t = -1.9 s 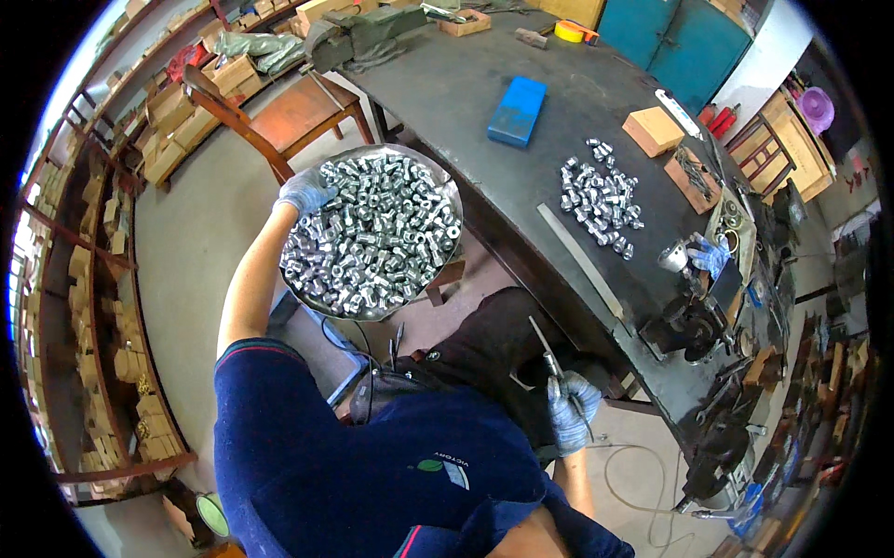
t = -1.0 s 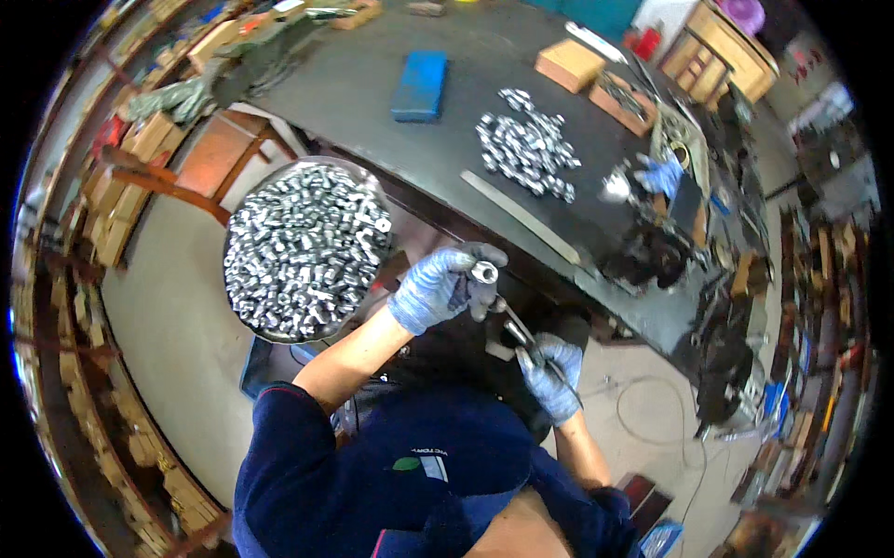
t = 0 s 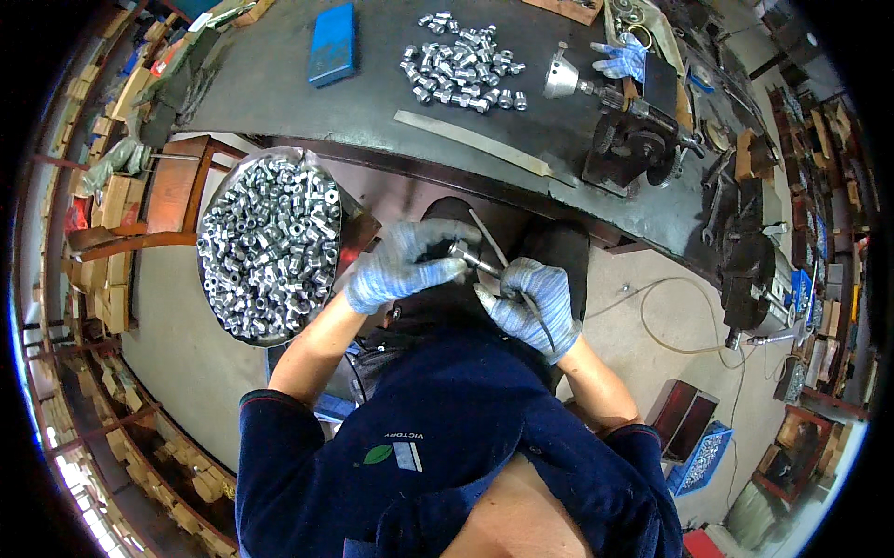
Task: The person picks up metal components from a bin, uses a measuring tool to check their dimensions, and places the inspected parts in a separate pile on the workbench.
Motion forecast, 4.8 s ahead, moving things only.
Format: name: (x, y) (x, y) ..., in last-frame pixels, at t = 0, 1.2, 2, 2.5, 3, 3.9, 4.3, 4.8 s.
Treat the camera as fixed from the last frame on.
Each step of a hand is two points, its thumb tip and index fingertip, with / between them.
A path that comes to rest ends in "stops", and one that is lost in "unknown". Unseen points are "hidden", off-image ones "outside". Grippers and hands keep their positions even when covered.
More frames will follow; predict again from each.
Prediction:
thin round metal file: (517, 279) (502, 264) (521, 278) (508, 278) (505, 281) (505, 276) (506, 274) (497, 272)
shiny metal fitting: (455, 251) (435, 169) hidden hidden hidden hidden hidden hidden
left hand: (465, 266)/(474, 242) (441, 174)/(438, 161) (334, 140)/(335, 121) (226, 236)/(217, 234) (237, 231)/(220, 234) (233, 236)/(231, 239) (232, 234)/(229, 240) (303, 203)/(317, 195)

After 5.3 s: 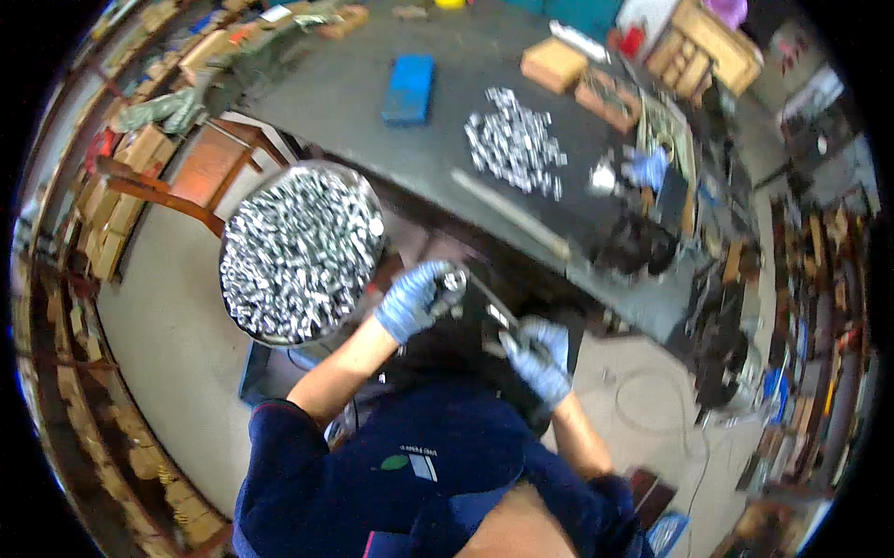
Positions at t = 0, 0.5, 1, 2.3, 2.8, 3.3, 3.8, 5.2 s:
thin round metal file: (520, 331) (514, 327) (518, 328) (522, 336) (536, 340) (525, 337) (525, 336) (516, 342)
cylindrical metal plug gauge: (506, 324) (486, 315) (497, 319) (501, 331) (521, 333) (513, 333) (515, 332) (496, 336)
shiny metal fitting: (451, 283) (459, 296) (475, 300) (446, 210) (504, 108) hidden hidden hidden
left hand: (445, 263)/(457, 272) (470, 287)/(471, 295) (484, 310)/(489, 296) (460, 217)/(448, 208) (509, 117)/(505, 103) (328, 187)/(326, 175) (273, 242)/(261, 233) (427, 274)/(453, 276)
right hand: (499, 340)/(514, 348) (486, 338)/(508, 343) (490, 336)/(510, 343) (495, 348)/(515, 359) (517, 346)/(533, 361) (507, 343)/(522, 358) (510, 342)/(523, 355) (489, 353)/(512, 360)

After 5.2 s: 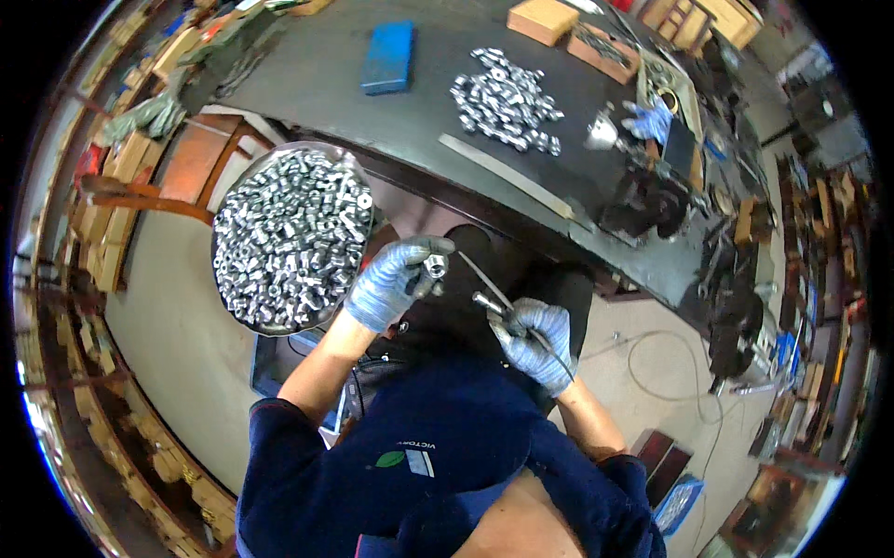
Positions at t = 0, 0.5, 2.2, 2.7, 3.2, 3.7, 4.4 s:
thin round metal file: (517, 314) (521, 301) (528, 301) (536, 311) (523, 307) (518, 311) (511, 312)
cylindrical metal plug gauge: (494, 308) (490, 289) (504, 297) (514, 305) (508, 304) (504, 309) (489, 308)
shiny metal fitting: (434, 266) (461, 271) (439, 190) (487, 73) hidden hidden hidden
left hand: (416, 248)/(445, 248) (456, 256)/(469, 266) (453, 199)/(441, 192) (494, 74)/(488, 63) (276, 163)/(283, 149) (273, 228)/(276, 212) (382, 243)/(387, 223)
right hand: (489, 328)/(513, 334) (487, 315)/(514, 321) (495, 318)/(518, 325) (510, 322)/(527, 332) (503, 317)/(522, 329) (500, 319)/(517, 330) (486, 326)/(511, 333)

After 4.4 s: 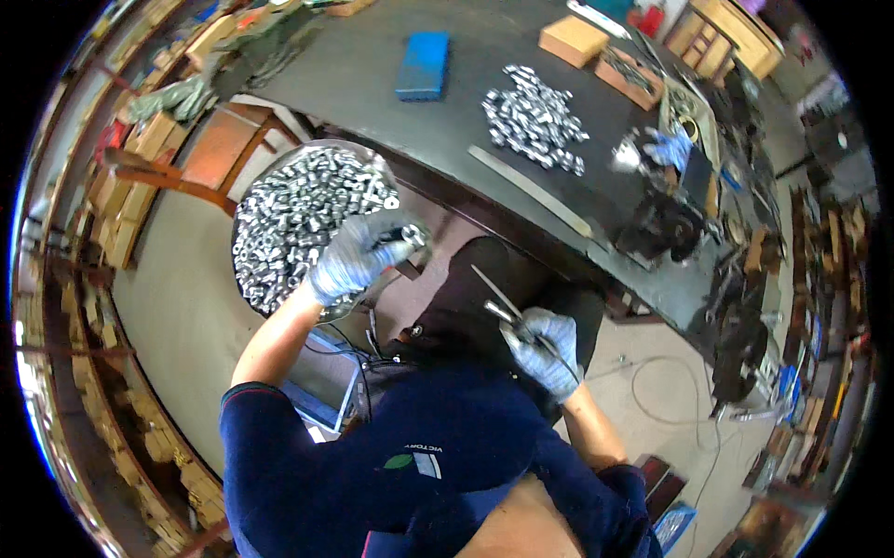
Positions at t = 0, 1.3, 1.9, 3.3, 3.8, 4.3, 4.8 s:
thin round metal file: (527, 322) (548, 320) (507, 305) (534, 312) (536, 317) (540, 315) (522, 303)
cylindrical metal plug gauge: (506, 317) (524, 317) (474, 289) (518, 307) (521, 313) (514, 306) (496, 291)
shiny metal fitting: (412, 236) (458, 251) (470, 255) hidden hidden hidden hidden
shiny metal fitting: hidden hidden hidden hidden hidden (462, 262) (473, 279)
left hand: (409, 245)/(414, 226) (462, 252)/(467, 245) (469, 256)/(474, 245) (301, 224)/(304, 209) (287, 177)/(305, 182) (471, 276)/(475, 259) (477, 289)/(489, 273)
right hand: (501, 334)/(525, 342) (515, 339)/(544, 345) (474, 312)/(493, 315) (514, 319)/(532, 330) (515, 327)/(534, 337) (507, 325)/(531, 334) (488, 315)/(516, 323)

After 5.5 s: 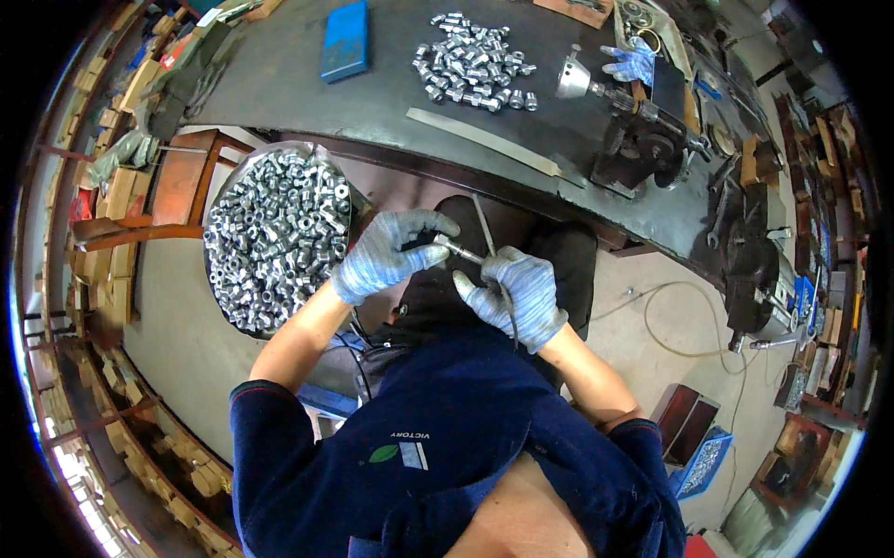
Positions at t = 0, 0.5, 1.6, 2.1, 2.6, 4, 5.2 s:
thin round metal file: (497, 268) (503, 272) (499, 279) (519, 277) (527, 280) (504, 282) (503, 268)
cylindrical metal plug gauge: (467, 255) (472, 265) (474, 281) (496, 274) (509, 276) (485, 281) (471, 258)
shiny metal fitting: (437, 243) (398, 214) (378, 155) (446, 56) hidden hidden hidden
shiny metal fitting: hidden hidden hidden hidden hidden (287, 184) (442, 246)
left hand: (445, 252)/(453, 230) (409, 222)/(412, 208) (391, 164)/(387, 148) (452, 65)/(448, 48) (324, 135)/(327, 115) (287, 197)/(300, 165) (453, 262)/(461, 239)
right hand: (458, 282)/(486, 281) (466, 289)/(497, 294) (471, 303)/(500, 307) (495, 295)/(516, 305) (503, 289)/(524, 304) (484, 299)/(506, 304) (469, 287)/(497, 289)

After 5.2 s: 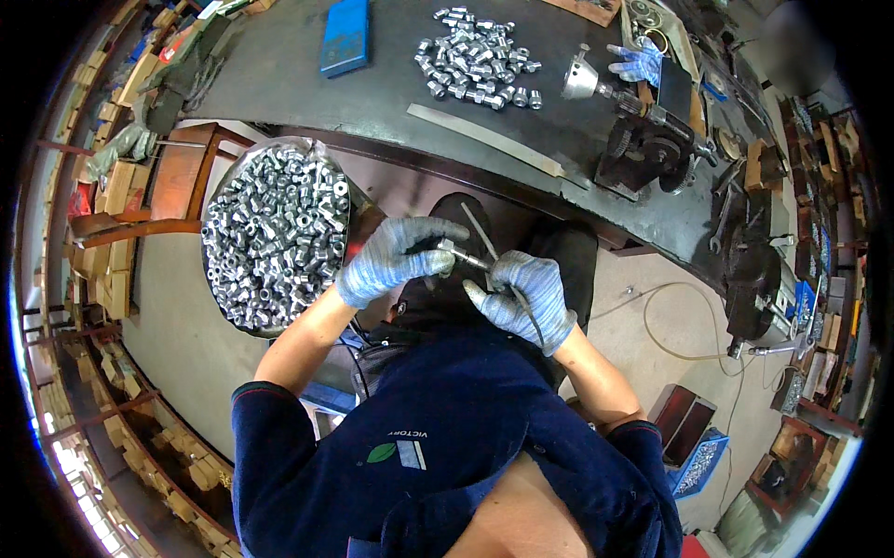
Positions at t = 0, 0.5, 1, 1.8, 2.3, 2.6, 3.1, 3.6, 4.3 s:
thin round metal file: (504, 271) (515, 289) (500, 296) (496, 296) (507, 296) (520, 293) (525, 293) (501, 288) (510, 290)
cylindrical metal plug gauge: (472, 259) (486, 287) (462, 292) (463, 298) (473, 295) (489, 291) (503, 290) (483, 288) (491, 286)
shiny metal fitting: (443, 247) (419, 222) (415, 227) (384, 195) (403, 175) (445, 89) hidden hidden hidden
left hand: (453, 265)/(462, 240) (426, 225)/(427, 211) (420, 231)/(423, 215) (394, 204)/(389, 186) (417, 179)/(410, 160) (461, 98)/(448, 92) (393, 84)/(391, 68) (249, 206)/(239, 203) (260, 206)/(249, 204)
right hand: (469, 289)/(498, 291) (483, 318)/(516, 319) (465, 322)/(500, 322) (464, 328)/(494, 328) (473, 323)/(510, 327) (491, 317)/(523, 325) (501, 314)/(521, 321) (483, 307)/(504, 313) (489, 306)/(509, 312)

